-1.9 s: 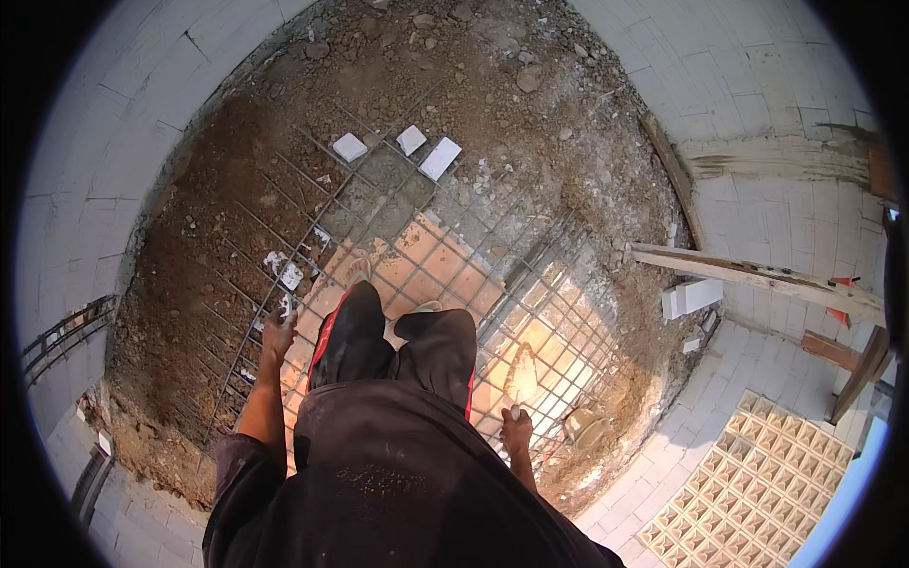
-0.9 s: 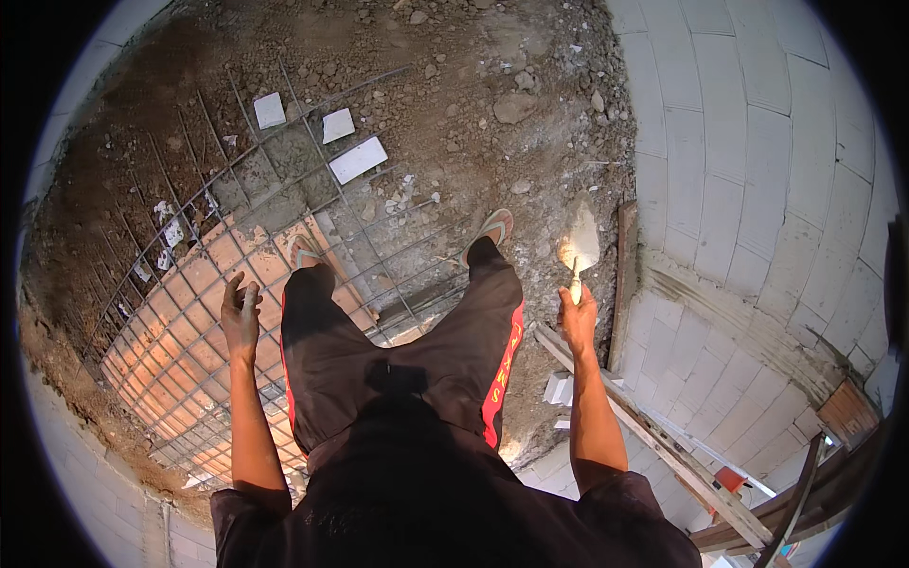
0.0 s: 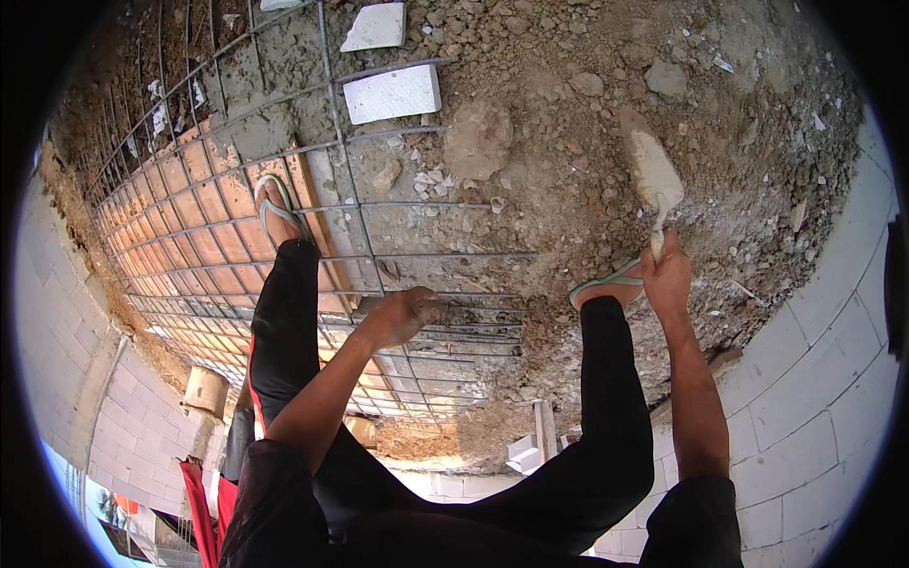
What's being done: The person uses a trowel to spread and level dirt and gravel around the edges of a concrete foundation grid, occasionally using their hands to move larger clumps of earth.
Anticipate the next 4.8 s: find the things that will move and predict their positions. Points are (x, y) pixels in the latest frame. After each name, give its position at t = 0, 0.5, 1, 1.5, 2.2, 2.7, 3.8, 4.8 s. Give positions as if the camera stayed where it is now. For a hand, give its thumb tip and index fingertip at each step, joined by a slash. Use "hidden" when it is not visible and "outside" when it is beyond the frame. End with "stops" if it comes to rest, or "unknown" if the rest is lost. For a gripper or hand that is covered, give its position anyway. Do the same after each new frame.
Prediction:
pointed metal trowel: (656, 177) (544, 198) (547, 204) (631, 202) (551, 226) (536, 175) (469, 224) hidden
large flat earth clod: (479, 139) (475, 175) (475, 174) (467, 162) (467, 162) (388, 161) (381, 168) (381, 168)
left hand: (444, 312)/(438, 295) (431, 317)/(429, 298) (415, 307)/(415, 285) (415, 312)/(421, 289) (394, 312)/(401, 295) (389, 304)/(399, 282) (369, 254)/(381, 240) (434, 19)/(416, 18)
right hand: (653, 248)/(667, 236) (571, 255)/(581, 236) (550, 266)/(566, 254) (615, 260)/(633, 257) (544, 283)/(566, 278) (509, 230)/(530, 229) (470, 269)/(492, 263) unknown

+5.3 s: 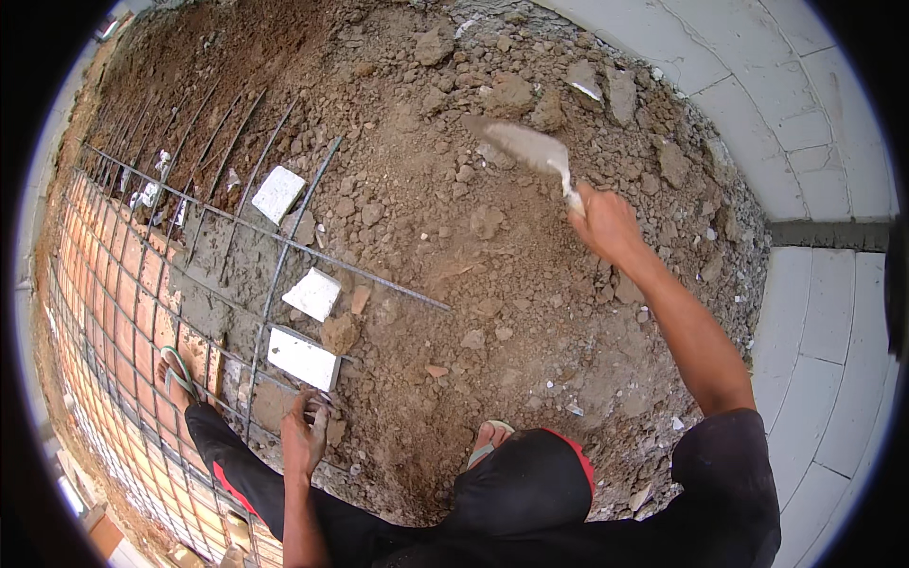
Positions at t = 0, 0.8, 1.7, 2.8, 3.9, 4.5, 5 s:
pointed metal trowel: (534, 149) (534, 198) (499, 218) (438, 220) (493, 298) (505, 336) (478, 352)
small brown earth clump: (338, 334) (338, 334) (348, 279) (304, 242) stops
left hand: (325, 409)/(317, 391) (351, 427)/(338, 415) (369, 281)/(348, 276) (310, 399)/(301, 388) (363, 425)/(343, 406) (371, 410)/(351, 391) (356, 410)/(340, 398)
right hand: (578, 216)/(584, 206) (554, 277)/(562, 264) (510, 269)/(515, 259) (438, 271)/(448, 265) (500, 313)/(507, 323) (511, 355)/(514, 365) (481, 387)/(488, 385)

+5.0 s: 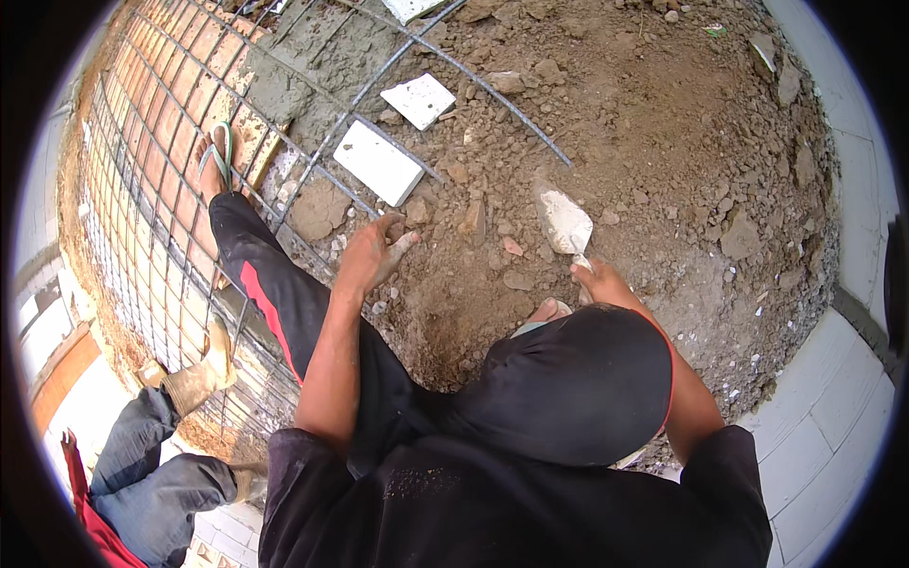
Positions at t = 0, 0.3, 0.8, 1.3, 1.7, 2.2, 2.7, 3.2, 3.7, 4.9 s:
pointed metal trowel: (565, 224) (471, 248) (556, 176) (547, 76) (530, 42) (544, 105) (563, 43) (515, 24) (511, 21) (530, 7)
left hand: (414, 236)/(396, 220) (388, 216)/(373, 205) (410, 245)/(391, 220) (414, 233)/(395, 213) (432, 172)/(393, 154) (460, 201)/(437, 179) (431, 233)/(414, 214) (444, 223)/(425, 198) (446, 230)/(427, 202) (438, 230)/(415, 202)
right hand: (557, 262)/(559, 265) (487, 278)/(498, 266) (567, 235)/(572, 237) (550, 106)/(557, 120) (521, 66)/(530, 83) (575, 146)/(587, 138) (553, 70)/(565, 85) (520, 66)/(540, 80) (507, 32)/(511, 50) (546, 34)/(565, 44)

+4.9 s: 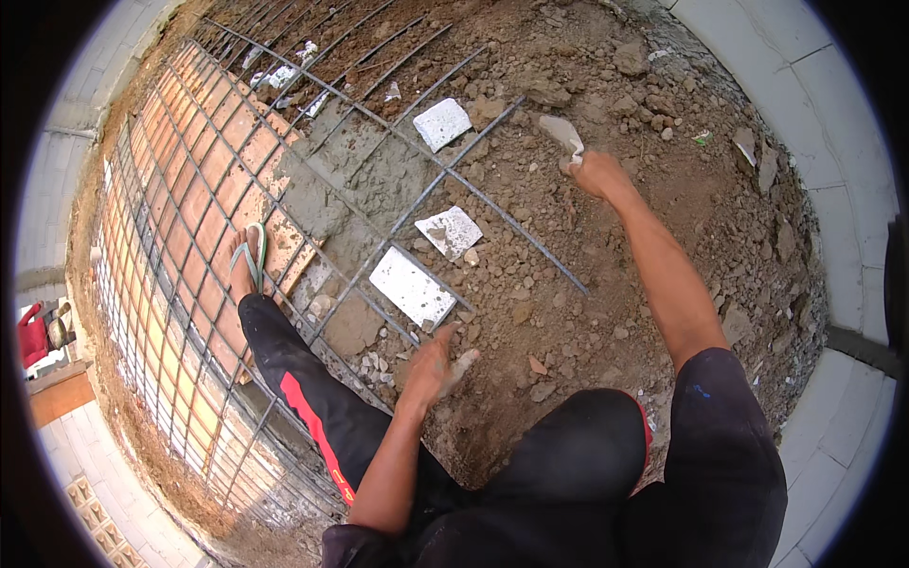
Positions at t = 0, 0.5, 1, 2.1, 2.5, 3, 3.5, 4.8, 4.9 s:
pointed metal trowel: (562, 135) (597, 198) (553, 139) (690, 138) (641, 99) (550, 68) (579, 63) (554, 66) (545, 79)
left hand: (483, 355)/(458, 325) (492, 349)/(466, 319) (484, 356)/(457, 328) (488, 354)/(466, 319) (487, 361)/(465, 323) (486, 352)/(465, 313) (500, 356)/(478, 316) (492, 347)/(471, 305) (494, 345)/(471, 302)
right hand: (576, 165)/(591, 171) (613, 219)/(623, 212) (557, 177)/(562, 189) (651, 138)/(652, 153) (629, 134)/(636, 140) (543, 101)/(562, 101) (581, 96)/(594, 96) (549, 115)/(556, 110) (550, 117)/(557, 113)

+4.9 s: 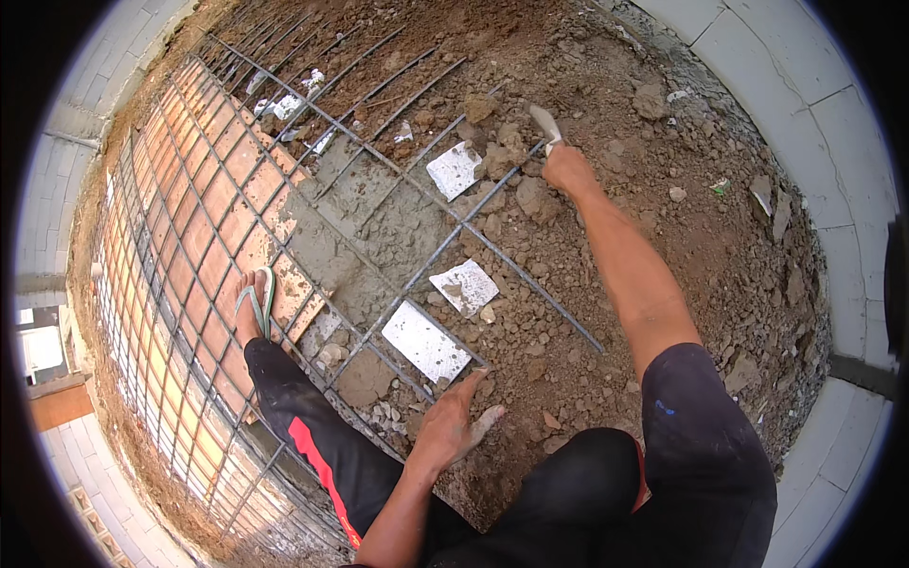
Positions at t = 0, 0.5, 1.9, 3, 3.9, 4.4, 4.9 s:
pointed metal trowel: (547, 125) (506, 145) (651, 329) (671, 368) (609, 425) (523, 449) (524, 442)
left hand: (504, 412)/(480, 370) (504, 413)/(481, 380) (481, 411)/(462, 384) outside (362, 561)/(338, 534) outside outside
right hand: (553, 166)/(559, 161) (528, 198)/(538, 184) (640, 373)/(644, 373) (679, 409)/(687, 403) (615, 460)/(631, 448) (550, 470)/(565, 457) (531, 470)/(540, 458)

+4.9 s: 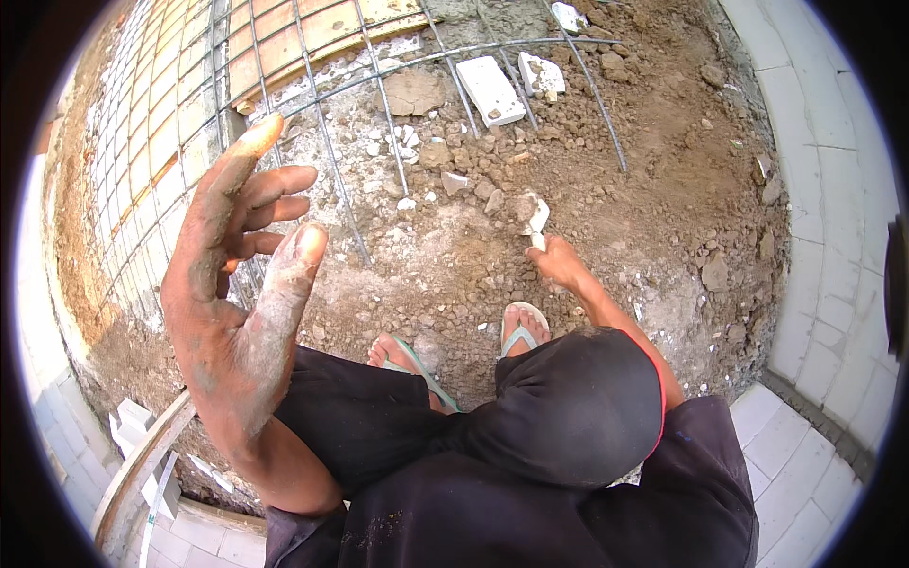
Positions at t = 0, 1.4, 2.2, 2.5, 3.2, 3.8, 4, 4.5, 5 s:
pointed metal trowel: (535, 216) (524, 140) (553, 289) (403, 216) (446, 202) (382, 157) (289, 274) (339, 362) (355, 323)
left hand: (298, 231)/(247, 144) (361, 271)/(294, 146) (173, 297)/(123, 220) (199, 254)/(145, 178) (300, 406)/(290, 395) (481, 463)/(474, 485) (508, 479)/(509, 499) unknown
right hand: (529, 250)/(538, 247) (534, 178)/(546, 175) (594, 310)/(604, 301) (443, 233)/(453, 227) (524, 219)/(519, 203) (439, 141)/(434, 111) (329, 253)/(308, 216) (370, 340)/(361, 319) (389, 303)/(379, 270)

